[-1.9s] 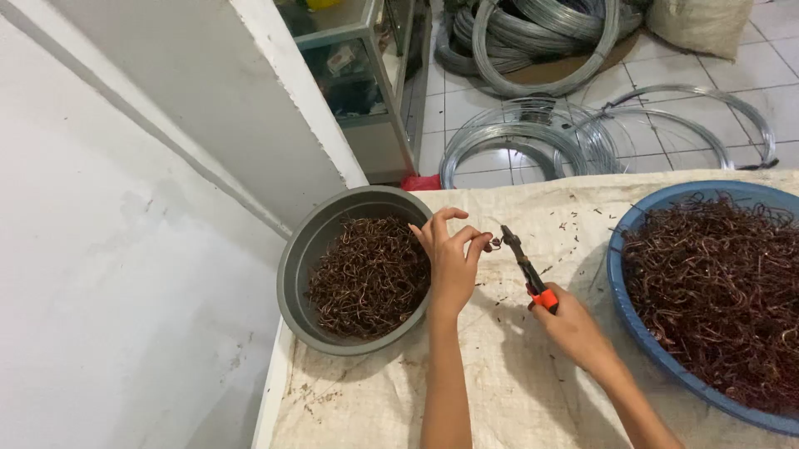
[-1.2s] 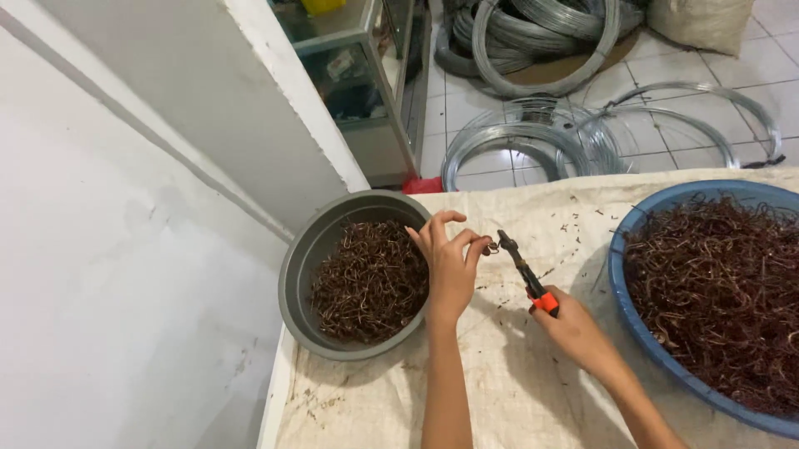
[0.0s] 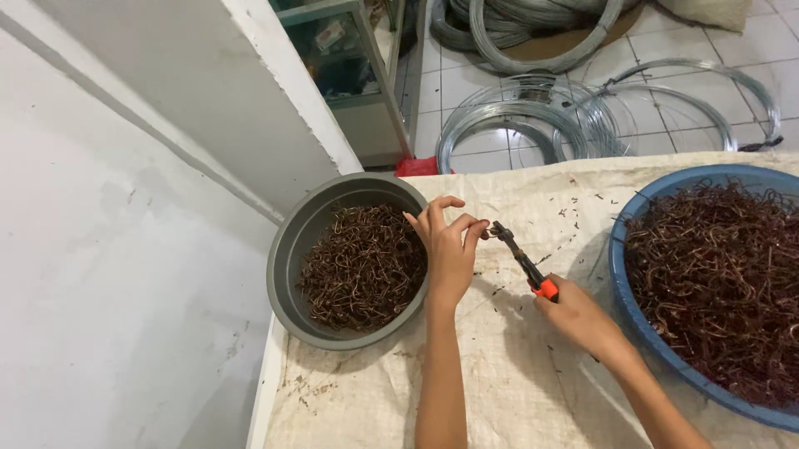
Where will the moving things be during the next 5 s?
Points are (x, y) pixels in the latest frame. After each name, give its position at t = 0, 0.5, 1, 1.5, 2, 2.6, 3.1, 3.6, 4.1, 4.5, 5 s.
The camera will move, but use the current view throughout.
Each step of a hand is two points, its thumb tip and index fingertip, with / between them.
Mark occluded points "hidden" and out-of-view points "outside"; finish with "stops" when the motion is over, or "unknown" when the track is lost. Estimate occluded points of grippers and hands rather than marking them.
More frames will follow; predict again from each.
black and orange wire cutters: (538, 279) (537, 278) (533, 280) (537, 277) (536, 275) (550, 300) (540, 291) (545, 295) (541, 297) (531, 293) (531, 293)
small curled rusty wire piece: (489, 233) (492, 230) (487, 232) (492, 228) (492, 228) (502, 247) (480, 242) (553, 264) hidden hidden hidden
left hand: (489, 220)/(478, 237) (491, 219)/(481, 234) (489, 219)/(479, 235) (494, 216)/(482, 227) (498, 220)/(482, 229) (510, 236)/(495, 247) (485, 230)/(472, 238) (558, 256)/(543, 254) (538, 250)/(534, 231) (385, 276)/(379, 265) (356, 279)/(340, 284)
right hand: (536, 298)/(540, 302) (537, 298)/(541, 302) (537, 302)/(536, 297) (534, 301)/(537, 304) (534, 301)/(544, 309) (543, 327)/(547, 332) (534, 319)/(553, 318) (528, 306)/(543, 276) (521, 303)/(525, 277) (465, 300)/(453, 289) (404, 260)/(397, 251)

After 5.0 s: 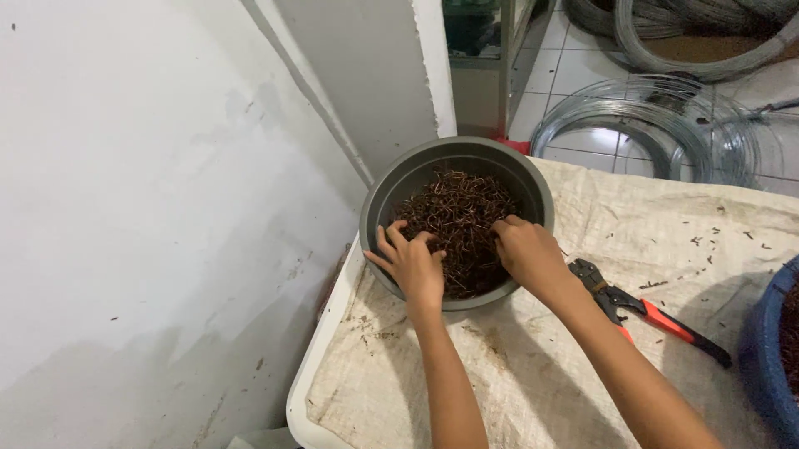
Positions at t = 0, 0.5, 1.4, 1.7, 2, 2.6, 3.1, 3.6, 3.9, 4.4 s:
bent knotted rusty wire piece: hidden hidden hidden hidden hidden hidden (480, 221) (549, 243) (614, 253) (644, 272)
left hand: (448, 245)/(431, 246) (446, 244)/(436, 243) (440, 237)/(432, 241) (435, 236)/(428, 241) (438, 240)/(429, 242) (438, 239)/(428, 236) (468, 234)/(462, 217) (541, 235)/(524, 235) (609, 250)/(592, 256) (641, 272)/(624, 267)
right hand: (501, 241)/(495, 231) (499, 254)/(498, 234) (487, 250)/(491, 237) (473, 239)/(473, 230) (455, 235)/(460, 229) (463, 232)/(463, 231) (491, 216)/(489, 214) (561, 250)/(559, 243) (628, 270)/(622, 257) (640, 290)/(641, 281)

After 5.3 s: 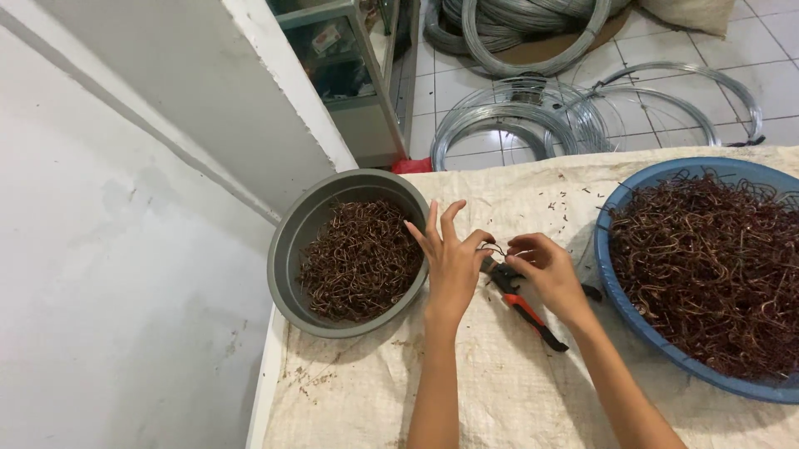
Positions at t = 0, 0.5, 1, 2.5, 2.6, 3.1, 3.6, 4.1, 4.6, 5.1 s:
black and orange wire cutters: (524, 291) (524, 291) (524, 291) (525, 247) (525, 245) (530, 251) (532, 256) (536, 271) stops
bent knotted rusty wire piece: (498, 249) (503, 252) (500, 261) (489, 234) (486, 233) (487, 232) (482, 233) (487, 226) (497, 233) (490, 209)
left hand: (492, 253)/(487, 244) (500, 259)/(493, 249) (495, 267)/(490, 259) (483, 232)/(477, 232) (479, 231)/(472, 229) (475, 228)/(469, 227) (472, 227)/(464, 226) (478, 219)/(468, 223) (486, 227)/(477, 229) (473, 205)/(468, 208)
right hand: (504, 259)/(509, 241) (507, 268)/(520, 250) (503, 277)/(527, 266) (525, 275)/(536, 262) (530, 282)/(533, 254) (526, 275)/(531, 276) (530, 279)/(529, 273) (538, 300)/(535, 295) stops

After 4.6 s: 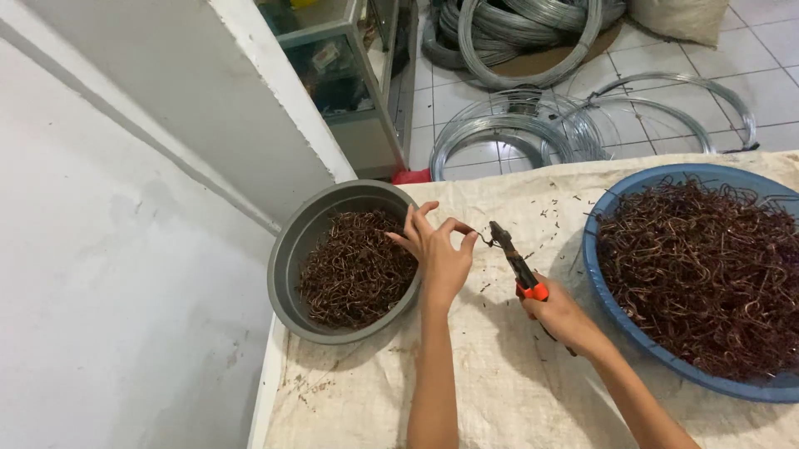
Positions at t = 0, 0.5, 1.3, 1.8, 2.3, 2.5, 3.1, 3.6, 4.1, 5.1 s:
black and orange wire cutters: (527, 279) (531, 278) (519, 279) (516, 279) (517, 279) (525, 286) (520, 278) (513, 263) stops
bent knotted rusty wire piece: (488, 241) (481, 217) (480, 222) (479, 227) (481, 229) (482, 230) (482, 229) (469, 217) (475, 214) (476, 211)
left hand: (477, 235)/(468, 237) (464, 214)/(460, 217) (474, 223)/(467, 227) (477, 223)/(470, 228) (479, 225)/(471, 230) (483, 227)/(473, 229) (482, 226)/(472, 227) (469, 214)/(462, 214) (474, 216)/(466, 214) (477, 212)/(472, 210)
right hand: (524, 306)/(523, 302) (528, 304)/(527, 298) (509, 302)/(506, 294) (507, 305)/(506, 295) (509, 306)/(510, 297) (520, 309)/(515, 302) (505, 303)/(509, 299) (508, 290)/(507, 286) (509, 283)/(512, 283) (515, 287)/(515, 286)

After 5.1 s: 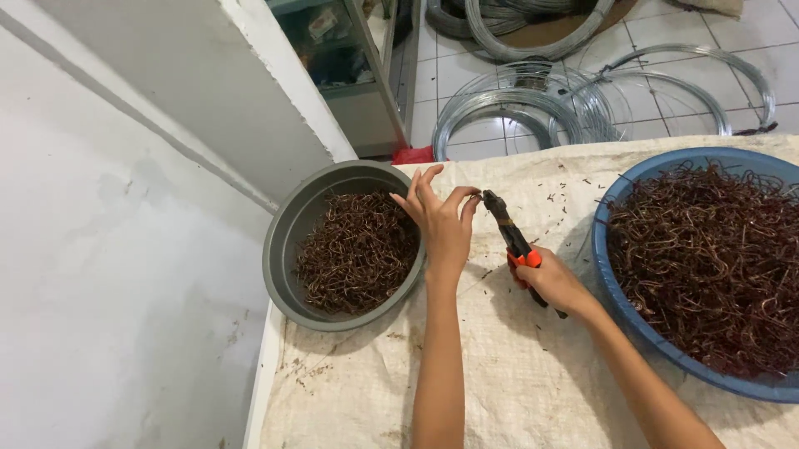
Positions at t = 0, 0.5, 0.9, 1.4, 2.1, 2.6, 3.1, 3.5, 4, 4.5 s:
black and orange wire cutters: (521, 249) (522, 250) (519, 250) (519, 250) (506, 257) (507, 260) (504, 262) (511, 262) (512, 261) (515, 267)
bent knotted rusty wire piece: (479, 197) (479, 199) (475, 200) (477, 204) (455, 229) (454, 232) (451, 234) (461, 229) stops
left hand: (481, 198)/(475, 195) (481, 198)/(476, 197) (473, 199)/(466, 198) (474, 206)/(469, 206) (451, 233)/(448, 233) (449, 237)/(447, 235) (447, 236)/(445, 236) (458, 231)/(455, 229) stops
right hand: (518, 276)/(517, 275) (510, 273)/(511, 273) (510, 274)/(508, 269) (509, 273)/(508, 270) (510, 283)/(508, 285) (509, 284)/(506, 285) (508, 285)/(505, 286) (513, 286)/(511, 284) (510, 286)/(508, 285) (514, 289)/(516, 292)

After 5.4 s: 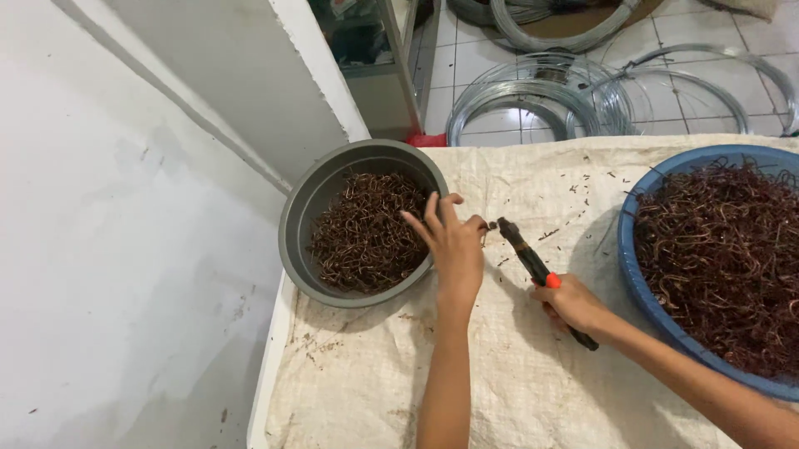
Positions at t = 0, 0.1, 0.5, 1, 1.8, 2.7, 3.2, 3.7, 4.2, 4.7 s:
black and orange wire cutters: (542, 274) (538, 271) (526, 254) (524, 261) stops
bent knotted rusty wire piece: (489, 227) (485, 223) (477, 216) (592, 187) hidden hidden hidden hidden hidden hidden
left hand: (483, 230)/(484, 232) (480, 228)/(478, 224) (472, 215)/(465, 214) (588, 195)/(582, 199) (422, 230)/(408, 219) (368, 245)/(362, 244) (377, 237)/(372, 243) (365, 242)/(363, 237) (380, 243)/(376, 232) (379, 241)/(374, 240)
right hand: (530, 293)/(539, 302) (530, 295)/(539, 303) (509, 282)/(540, 247) (540, 255)/(541, 247) (467, 254)/(460, 249) (410, 249)/(400, 227) (390, 241)/(390, 229) (395, 238)/(397, 232) (397, 247)/(397, 238) (395, 247)/(397, 239)

